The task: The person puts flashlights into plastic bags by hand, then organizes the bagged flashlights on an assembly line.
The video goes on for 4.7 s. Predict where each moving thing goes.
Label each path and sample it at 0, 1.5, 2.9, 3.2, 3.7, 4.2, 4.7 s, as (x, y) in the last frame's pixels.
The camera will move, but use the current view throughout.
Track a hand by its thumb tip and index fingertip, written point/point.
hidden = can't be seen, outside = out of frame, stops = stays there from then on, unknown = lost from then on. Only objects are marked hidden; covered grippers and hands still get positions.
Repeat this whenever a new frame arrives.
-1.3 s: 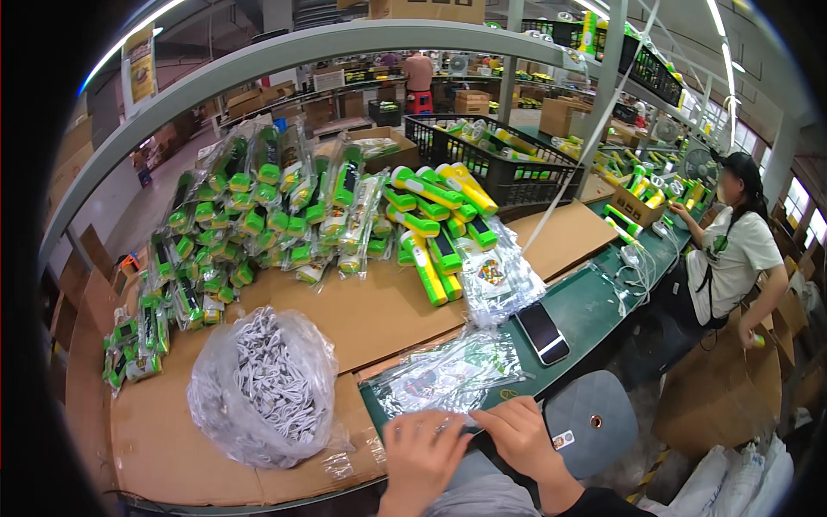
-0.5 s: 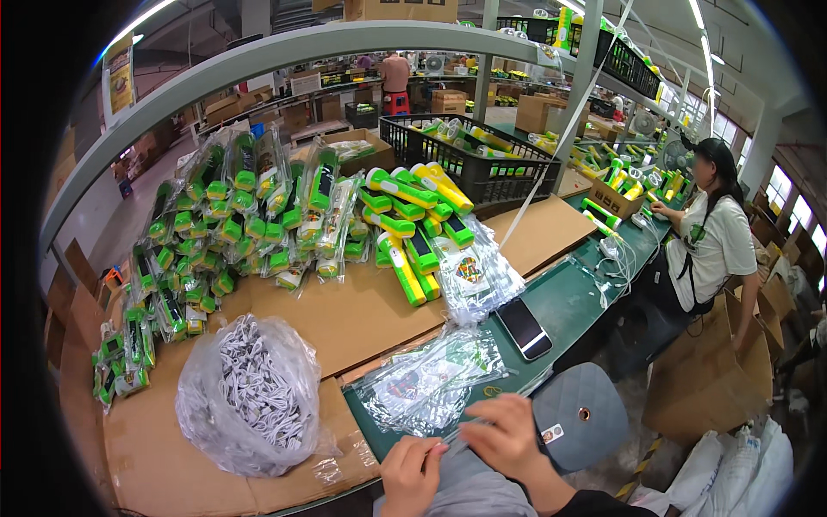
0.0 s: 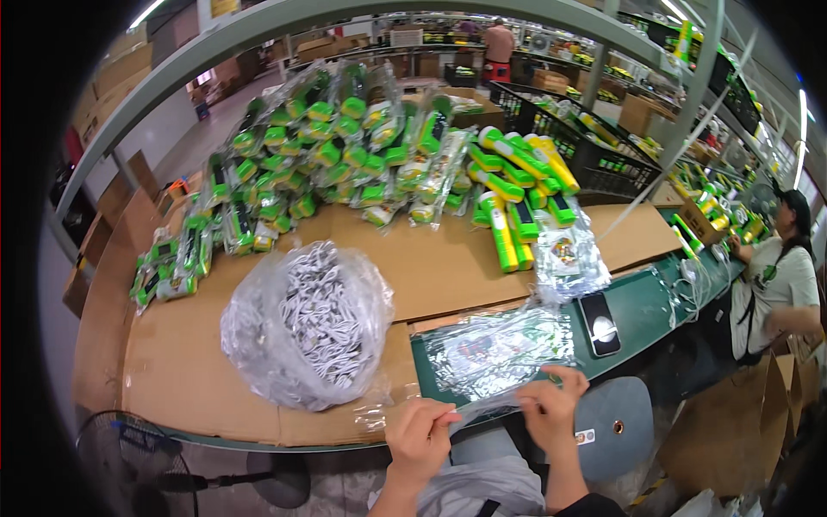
clear printed plastic bag: (491, 403) (515, 377) (521, 389) (514, 412) (517, 429) (576, 394) (541, 380)
green and yellow flashlight: (501, 235) (501, 235) (531, 313) (544, 364) (521, 420) (542, 391) (513, 377)
left hand: (448, 410)/(449, 410) (484, 394)/(491, 375) (528, 330)/(516, 280) (531, 387)/(540, 346) (501, 431)/(525, 400) (457, 415)/(456, 400) (431, 381)/(408, 352)
right hand: (518, 401)/(525, 398) (555, 388)/(550, 378) (563, 388)/(565, 384) (566, 387)/(569, 381) (553, 395)/(557, 390) (568, 370)/(574, 370) (479, 384)/(483, 370)

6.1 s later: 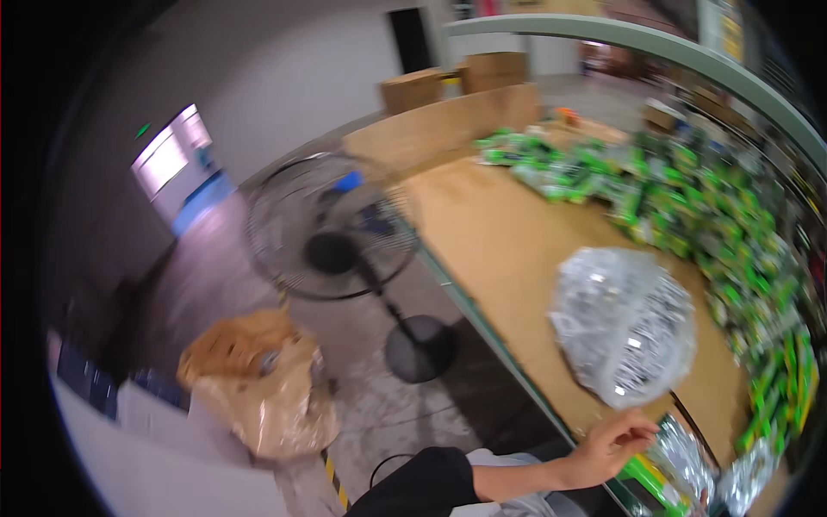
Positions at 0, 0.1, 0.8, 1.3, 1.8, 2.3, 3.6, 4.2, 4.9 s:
clear printed plastic bag: (651, 482) (649, 463) (639, 317) (573, 127) (598, 148) stops
green and yellow flashlight: (651, 482) (646, 466) (637, 325) (571, 130) (597, 150) stops
clear printed plastic bag: hidden hidden hidden hidden hidden (671, 476) hidden (692, 462) (694, 466)
left hand: (648, 447)/(657, 433) (636, 436)/(643, 417) (534, 316)/(527, 295) (547, 155)/(539, 160) (538, 307)/(541, 303) outside/(655, 507) (587, 437)/(590, 431) (678, 495)/(675, 498) (665, 500)/(671, 496)
right hand: (694, 488)/(703, 478) (672, 454)/(681, 441) (658, 515)/(665, 505) outside outside (678, 493)/(701, 476) (702, 459)/(706, 453) (676, 511)/(686, 506) outside/(675, 514)

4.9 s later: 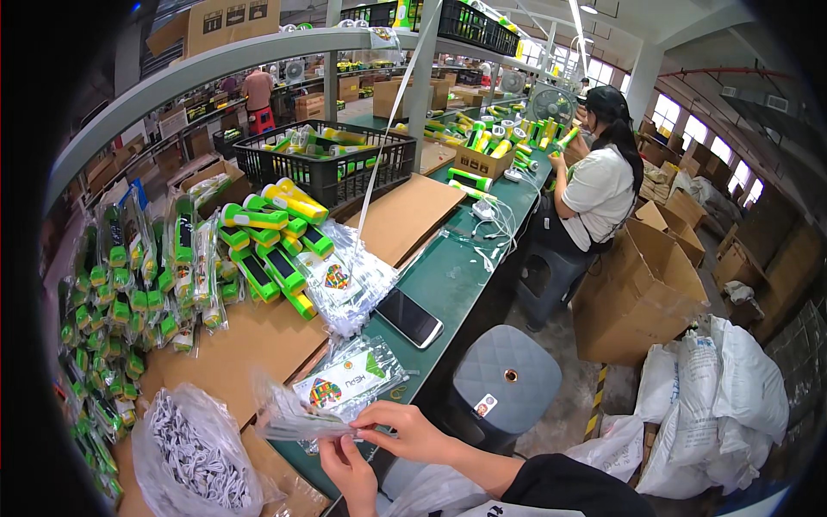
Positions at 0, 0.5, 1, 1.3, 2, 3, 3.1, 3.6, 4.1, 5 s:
clear printed plastic bag: (304, 417) (340, 396) (334, 387) (320, 379) hidden (340, 448) (332, 436) (315, 438) (319, 474) (289, 505)
clear printed plastic bag: (300, 425) (353, 430) (351, 433) (337, 442) hidden (314, 378) stops
left hand: (346, 436)/(343, 427) (366, 462)/(353, 444) (363, 470)/(359, 463) (352, 462)/(346, 457) (345, 415)/(330, 409) (355, 475)/(339, 465) (354, 474)/(344, 470) (336, 480)/(342, 481) (332, 482)/(329, 474) outside
right hand: (364, 435)/(358, 423) (376, 377)/(372, 376) (361, 371)/(354, 363) (361, 391)/(354, 375) (381, 431)/(375, 415) (371, 442)/(368, 441) (364, 446)/(365, 443) (358, 433)/(355, 428) (357, 451)/(350, 432) (285, 472)/(298, 471)

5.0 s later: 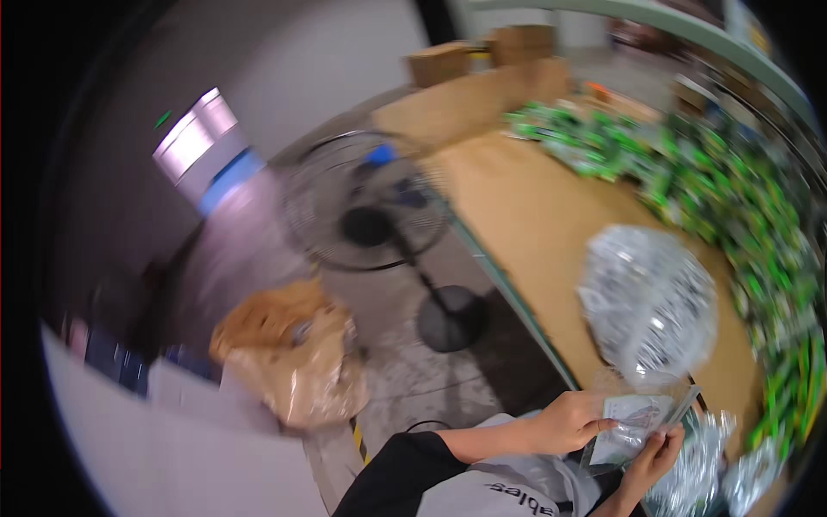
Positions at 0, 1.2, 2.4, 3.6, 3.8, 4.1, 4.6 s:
clear printed plastic bag: (636, 427) (458, 398) (650, 501) (670, 505) (675, 506) (667, 502) (668, 476)
small coiled white cable: hidden hidden hidden hidden hidden (662, 275) (690, 315)
left hand: (614, 428)/(627, 404) (509, 428)/(513, 414) (634, 481)/(641, 482) (631, 423)/(643, 414) (646, 357)/(653, 351) (649, 307)/(656, 302) (687, 323)/(690, 319)
right hand: (663, 431)/(657, 438) (526, 417)/(529, 414) (661, 516)/outside outside outside outside outside

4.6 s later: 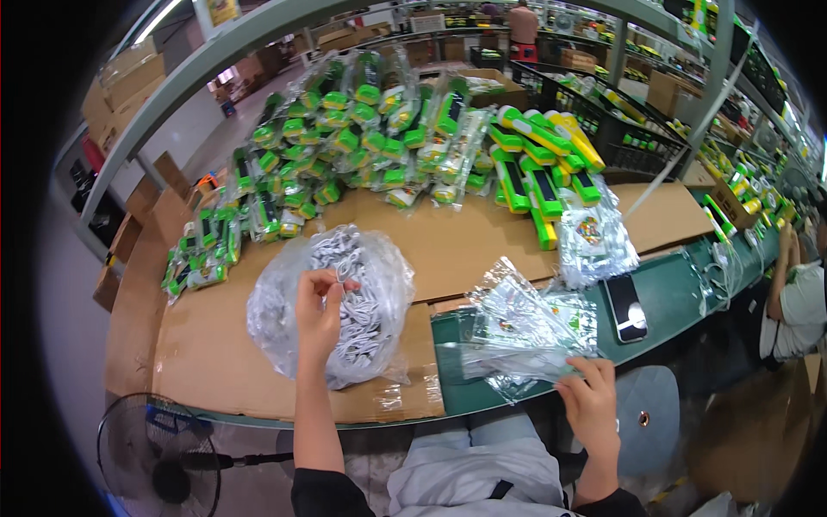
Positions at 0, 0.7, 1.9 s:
green and yellow flashlight: (543, 187) (543, 187) (462, 258)
clear printed plastic bag: (510, 363) (538, 361) (528, 356)
left hand: (347, 289)/(341, 286) (514, 403)/(502, 379) (486, 294)/(476, 261)
right hand: (561, 389)/(565, 382) (576, 377)/(580, 369) (572, 375)/(577, 369)

